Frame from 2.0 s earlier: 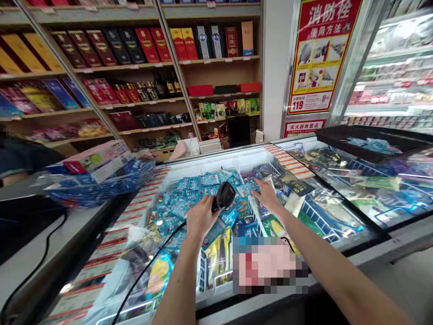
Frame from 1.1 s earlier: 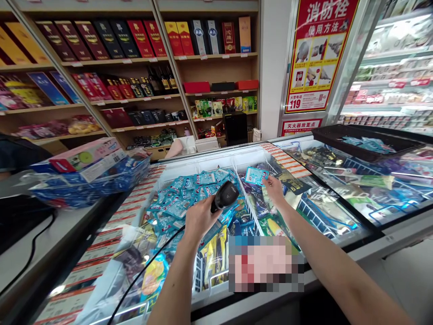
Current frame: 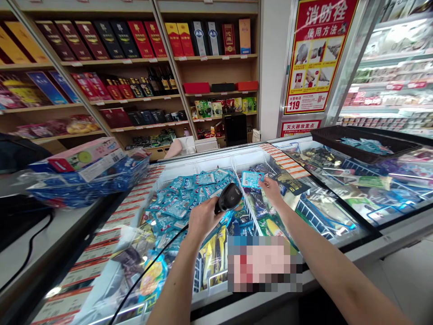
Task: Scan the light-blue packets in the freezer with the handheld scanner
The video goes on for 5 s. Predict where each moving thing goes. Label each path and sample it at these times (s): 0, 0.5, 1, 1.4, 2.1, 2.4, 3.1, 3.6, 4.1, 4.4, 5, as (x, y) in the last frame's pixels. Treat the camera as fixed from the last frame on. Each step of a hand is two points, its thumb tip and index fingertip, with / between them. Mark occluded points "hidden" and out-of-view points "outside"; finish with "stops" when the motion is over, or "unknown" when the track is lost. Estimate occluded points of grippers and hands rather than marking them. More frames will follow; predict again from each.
black handheld barcode scanner: (228, 198) (229, 198) (228, 198) (220, 193) (216, 192) (215, 192) (213, 191) (212, 191) (213, 192) (215, 192) (221, 195)
light-blue packet: (252, 180) (252, 180) (254, 178) (265, 175) (276, 176) stops
light-blue packet: hidden hidden hidden hidden hidden hidden hidden (226, 199) (235, 196) (246, 187) (251, 181)
left hand: (223, 210)/(220, 202) (223, 210)/(221, 202) (222, 209)/(220, 201) (215, 205)/(212, 198) (211, 204)/(208, 197) (211, 204)/(208, 196) (209, 203)/(205, 195) (209, 203)/(204, 195) (210, 204)/(205, 196) (210, 205)/(207, 197) (216, 207)/(214, 201)
right hand: (260, 181)/(261, 187) (260, 181)/(260, 186) (262, 181)/(260, 184) (272, 176)/(272, 172) (279, 179)/(284, 175) (277, 180)/(281, 176) (258, 186)/(255, 181) (240, 212)/(232, 206) (243, 202)/(245, 188) (250, 195)/(253, 182) (258, 185)/(259, 178)

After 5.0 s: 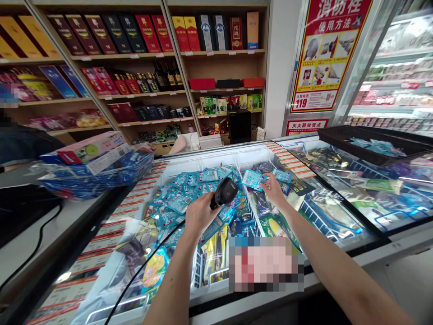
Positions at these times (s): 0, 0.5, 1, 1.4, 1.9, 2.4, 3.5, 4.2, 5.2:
black handheld barcode scanner: (224, 192) (226, 194) (227, 194) (228, 194) (229, 195) (230, 196) (212, 188) (214, 188) (223, 191)
light-blue packet: (254, 180) (254, 180) (254, 180) (254, 180) (254, 180) (254, 180) (275, 177) (282, 177) (282, 177)
light-blue packet: hidden hidden hidden hidden hidden hidden (231, 191) (243, 198) (252, 193)
left hand: (219, 204)/(216, 198) (220, 206)/(218, 199) (220, 206)/(219, 199) (221, 206)/(219, 199) (222, 207)/(221, 199) (222, 207)/(221, 200) (210, 200)/(204, 193) (212, 200)/(206, 194) (219, 204)/(214, 198)
right hand: (262, 184)/(263, 177) (262, 184)/(263, 177) (262, 184)/(263, 177) (261, 184)/(263, 176) (261, 183)/(263, 176) (261, 184)/(263, 176) (269, 183)/(268, 179) (250, 198)/(245, 195) (255, 192)/(257, 184)

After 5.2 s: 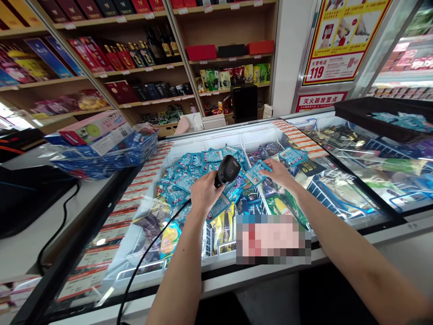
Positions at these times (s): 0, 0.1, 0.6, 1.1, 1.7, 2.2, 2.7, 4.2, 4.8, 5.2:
black handheld barcode scanner: (227, 171) (228, 171) (231, 172) (234, 174) (235, 175) (235, 175) (234, 175) (227, 172) (218, 168) (209, 166)
light-blue packet: (257, 172) (259, 171) (262, 162) (262, 163) (262, 162) (262, 163) (261, 163) (280, 154) (283, 157) (287, 156)
right hand: (260, 171)/(263, 163) (263, 167)/(266, 163) (267, 163)/(273, 160) (267, 163)/(273, 160) (267, 163)/(273, 160) (267, 163)/(273, 160) (267, 163)/(273, 160) (288, 157)/(294, 149) (284, 162)/(280, 162) (280, 162)/(277, 157)

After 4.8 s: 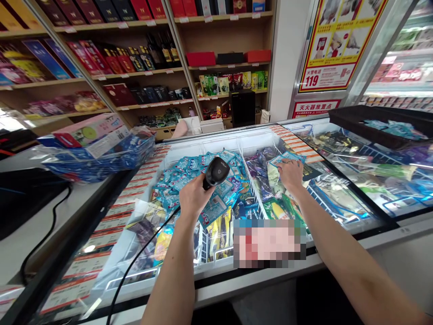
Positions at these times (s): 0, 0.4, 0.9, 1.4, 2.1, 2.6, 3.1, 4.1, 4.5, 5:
black handheld barcode scanner: (216, 172) (207, 170) (205, 171) (210, 172) (218, 174) (225, 177) (231, 180) stops
light-blue packet: hidden hidden (220, 188) (240, 180) (250, 168) (256, 168) (257, 169) (257, 168) (257, 168) (261, 167)
left hand: (214, 185)/(207, 182) (207, 182)/(199, 179) (205, 182)/(198, 178) (209, 183)/(203, 179) (214, 186)/(210, 180) (220, 188)/(216, 183) (225, 192)/(222, 187) stops
right hand: (281, 167)/(277, 166) (277, 167)/(274, 162) (236, 198)/(226, 192) (249, 180)/(251, 180) (256, 174)/(258, 158) (265, 167)/(261, 159) (266, 166)/(263, 162) (266, 166)/(264, 162) (267, 166)/(264, 162) (270, 164)/(267, 160)

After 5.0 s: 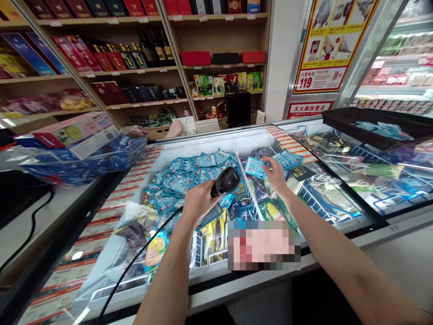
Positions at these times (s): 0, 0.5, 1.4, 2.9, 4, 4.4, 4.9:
black handheld barcode scanner: (226, 182) (219, 178) (206, 173) (220, 178) (226, 181) stops
light-blue packet: (256, 168) (271, 164) (280, 164) stops
left hand: (219, 194)/(217, 188) (214, 190)/(210, 184) (204, 185)/(198, 180) (214, 190)/(211, 182) (219, 194)/(217, 187) stops
right hand: (265, 165)/(262, 161) (278, 163)/(277, 159) (258, 171)/(254, 162) (256, 173)/(257, 163) (261, 168)/(261, 160) stops

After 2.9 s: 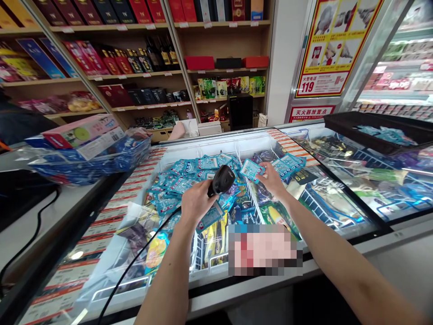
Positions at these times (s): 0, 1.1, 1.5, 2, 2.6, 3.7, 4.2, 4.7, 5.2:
black handheld barcode scanner: (222, 181) (228, 184) (228, 184) (229, 184) (224, 181) (212, 176) (203, 175) (206, 175) (208, 176)
light-blue packet: (251, 171) (254, 167) (254, 168) (254, 168) (270, 166) (272, 164) stops
light-blue packet: hidden hidden hidden hidden hidden hidden (230, 176) (239, 179) (241, 180)
left hand: (216, 193)/(213, 185) (221, 196)/(219, 189) (221, 196)/(219, 190) (221, 196)/(220, 190) (217, 193)/(215, 187) (209, 189)/(204, 183) (202, 187)/(197, 182) (203, 187)/(198, 182) (206, 188)/(200, 183)
right hand: (257, 176)/(259, 166) (263, 171)/(263, 163) (263, 171)/(263, 164) (264, 171)/(263, 163) (279, 169)/(281, 162) (265, 173)/(264, 172) (242, 182)/(238, 172) (246, 183)/(247, 183) (241, 182)/(243, 168)

